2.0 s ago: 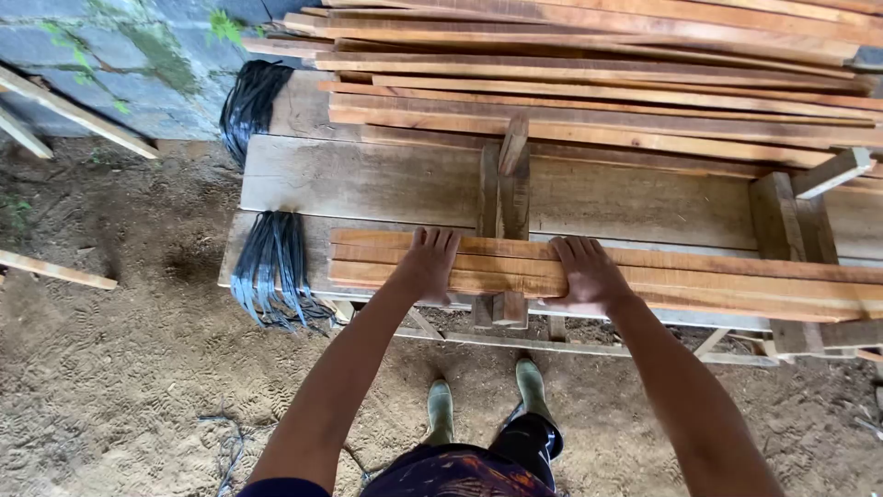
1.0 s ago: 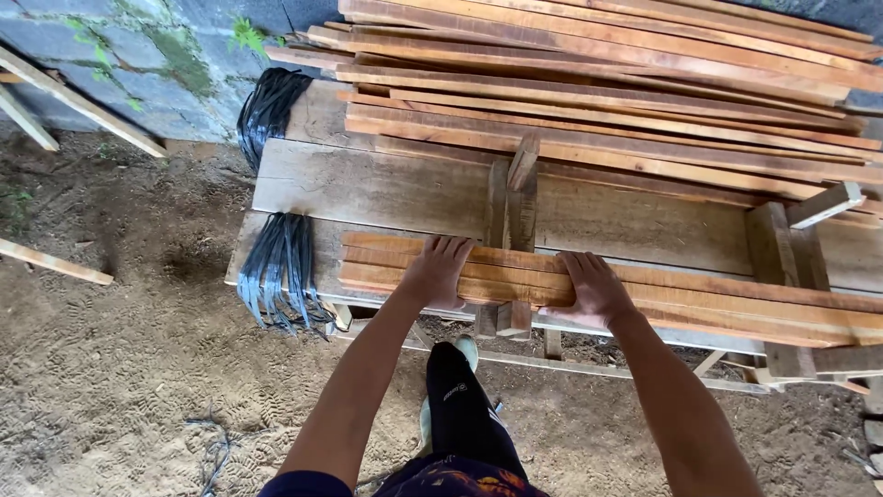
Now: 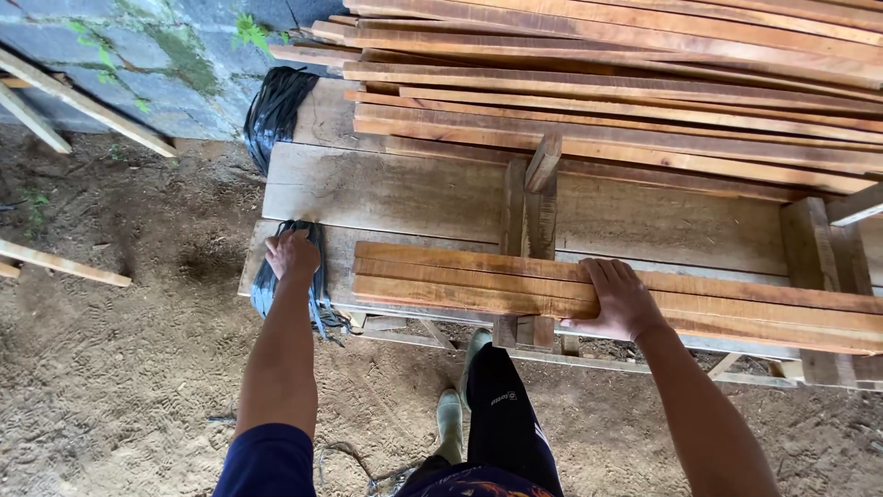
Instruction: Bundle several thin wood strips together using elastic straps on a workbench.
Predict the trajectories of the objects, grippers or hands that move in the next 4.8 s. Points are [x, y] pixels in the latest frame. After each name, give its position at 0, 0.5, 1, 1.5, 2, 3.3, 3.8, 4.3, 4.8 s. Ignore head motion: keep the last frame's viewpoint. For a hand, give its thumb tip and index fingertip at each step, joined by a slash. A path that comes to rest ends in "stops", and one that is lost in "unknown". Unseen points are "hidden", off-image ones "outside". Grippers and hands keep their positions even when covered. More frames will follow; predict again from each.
bundle of thin wood strips: [676, 304] [682, 306] [687, 311] [692, 312] [695, 318] stops
single black strap: hidden hidden [318, 286] [436, 332] [531, 331] [686, 319] [654, 283] [593, 265] [567, 267]
left hand: [303, 240]/[309, 234] [288, 228]/[297, 224] [311, 266]/[318, 258] [439, 315]/[445, 297] [540, 351]/[551, 338] [643, 369]/[651, 361] [596, 390]/[597, 375] [573, 364]/[579, 331] [570, 346]/[560, 346]
right hand: [573, 322]/[583, 263] [571, 321]/[583, 263] [570, 327]/[583, 265] [570, 294]/[584, 260] [528, 368]/[534, 334] [670, 294]/[676, 297] [646, 273]/[643, 269] [584, 268]/[577, 269] [577, 271]/[573, 280]

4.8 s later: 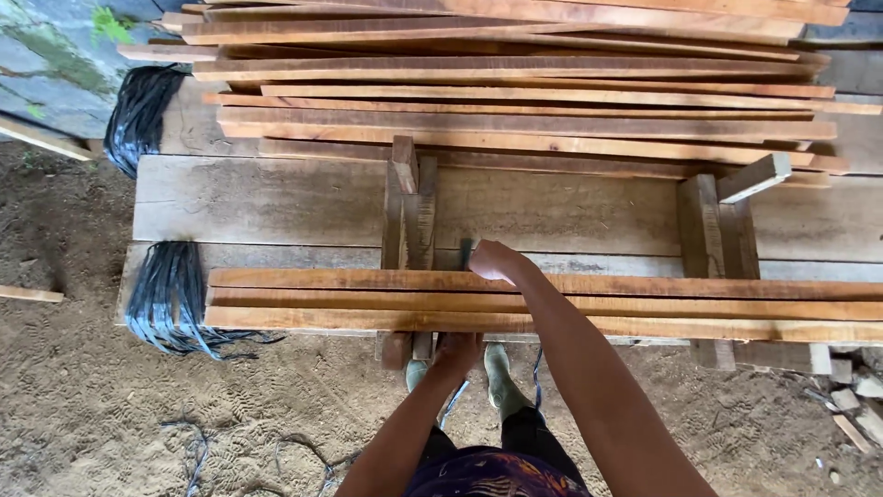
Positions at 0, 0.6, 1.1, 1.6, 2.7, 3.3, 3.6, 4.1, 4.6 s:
single black strap: [472, 257] [477, 262] [492, 308] [498, 306] [454, 304] [461, 297] [468, 279] stops
left hand: [482, 335]/[474, 335] [471, 361]/[477, 351] [471, 377]/[484, 370] [471, 372]/[490, 364] [447, 271]/[450, 276] [458, 264]/[463, 253] [459, 264]/[472, 263] [465, 260]/[484, 257] [480, 252]/[475, 245]
right hand: [480, 261]/[481, 269] [468, 276]/[465, 259] [467, 288]/[464, 276] [488, 264]/[475, 269] [468, 274]/[470, 285] [474, 271]/[469, 277] [484, 256]/[472, 264] [488, 243]/[467, 233] [483, 253]/[480, 241]

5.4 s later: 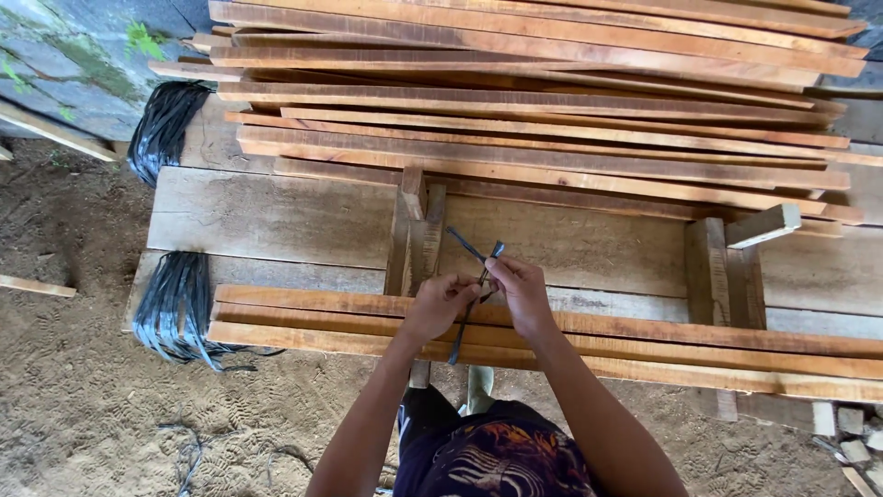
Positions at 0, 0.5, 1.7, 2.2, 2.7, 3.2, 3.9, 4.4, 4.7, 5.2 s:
single black strap: [472, 297] [457, 294] [451, 307] [455, 298] [453, 297] [459, 304] [459, 313] [455, 317] [452, 317] [448, 323]
left hand: [476, 288]/[475, 287] [466, 277]/[462, 275] [450, 274]/[467, 290] [461, 282]/[462, 285] [425, 281]/[432, 290] [429, 273]/[440, 274] [433, 278]/[441, 300] [437, 289]/[441, 320] [432, 298]/[441, 332] [419, 300]/[425, 329]
right hand: [488, 261]/[483, 264] [476, 279]/[471, 272] [475, 287]/[458, 278] [464, 283]/[467, 284] [477, 257]/[477, 262] [474, 243]/[469, 257] [478, 243]/[477, 253] [484, 239]/[487, 256] [479, 239]/[481, 254] [447, 257]/[454, 266]

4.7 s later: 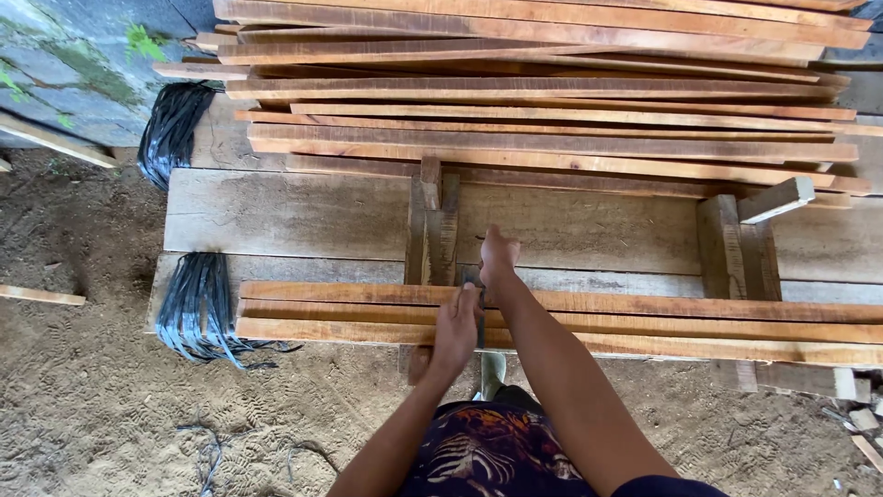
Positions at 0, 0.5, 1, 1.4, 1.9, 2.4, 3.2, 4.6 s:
single black strap: [480, 304] [475, 310] [481, 306] [462, 293] [463, 294] [478, 313] [484, 310] [475, 293]
left hand: [467, 283]/[476, 316] [453, 286]/[462, 314] [466, 284]/[474, 312] [472, 279]/[458, 276] [462, 280]/[461, 277] [450, 277]/[465, 304] [475, 293]/[480, 331] [458, 283]/[455, 283]
right hand: [499, 226]/[501, 242] [466, 247]/[472, 256] [470, 249]/[475, 260] [470, 241]/[480, 252] [470, 236]/[466, 250] [474, 237]/[471, 253] [472, 243]/[474, 251] [484, 243]/[486, 253]

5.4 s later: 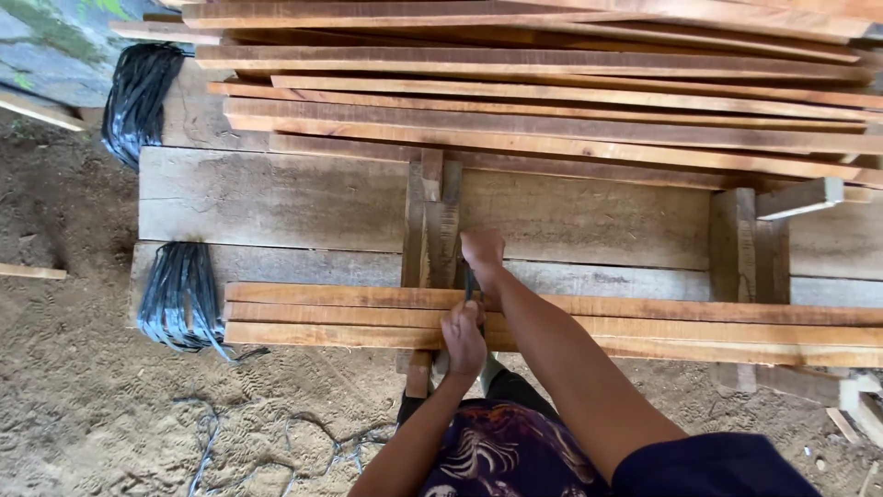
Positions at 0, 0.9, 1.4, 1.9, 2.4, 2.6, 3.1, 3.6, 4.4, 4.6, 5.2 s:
single black strap: [473, 293] [481, 306] [493, 288] [478, 296] [474, 300] [468, 301] [467, 301] [476, 306] [481, 310] [482, 301] [482, 298]
left hand: [470, 300]/[483, 326] [479, 309]/[484, 338] [492, 297]/[488, 293] [456, 254]/[458, 259] [459, 240]/[458, 265] [466, 241]/[472, 267] [467, 270]/[464, 284] [473, 269]/[479, 279] [486, 294]/[480, 283] [487, 294]/[480, 283] [480, 286]/[479, 284]
right hand: [470, 240]/[468, 252] [468, 257]/[474, 264] [505, 228]/[507, 241] [478, 308]/[486, 308] [482, 312]/[476, 292] [481, 310]/[476, 291] [479, 313]/[475, 291] [487, 326]/[481, 301] [474, 270]/[472, 240] [488, 278]/[489, 249] [488, 305]/[481, 291]

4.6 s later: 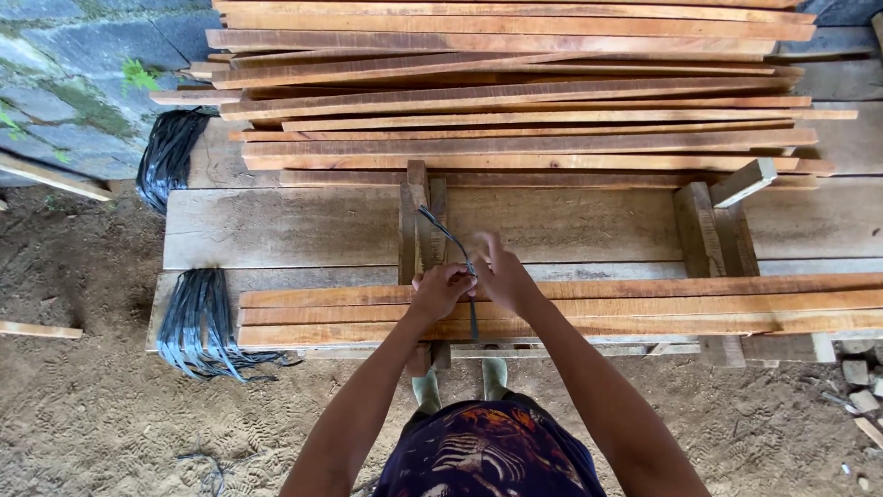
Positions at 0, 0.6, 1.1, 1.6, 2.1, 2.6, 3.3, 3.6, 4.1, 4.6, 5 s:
left hand: [477, 282]/[471, 276] [471, 277]/[471, 278] [466, 286]/[467, 280] [467, 285]/[460, 280] [461, 282]/[459, 281] [461, 279]/[456, 277] [463, 279]/[459, 275] [468, 283]/[461, 276] [468, 282]/[459, 282] [469, 287]/[456, 304] [473, 294]/[460, 312]
right hand: [473, 255]/[472, 233] [478, 288]/[470, 274] [474, 290]/[469, 279] [476, 293]/[470, 279] [473, 290]/[470, 286] [470, 287]/[470, 281] [473, 278]/[482, 273] [474, 277]/[483, 272] [471, 277]/[478, 273] [461, 256]/[467, 256] [458, 253]/[465, 260]

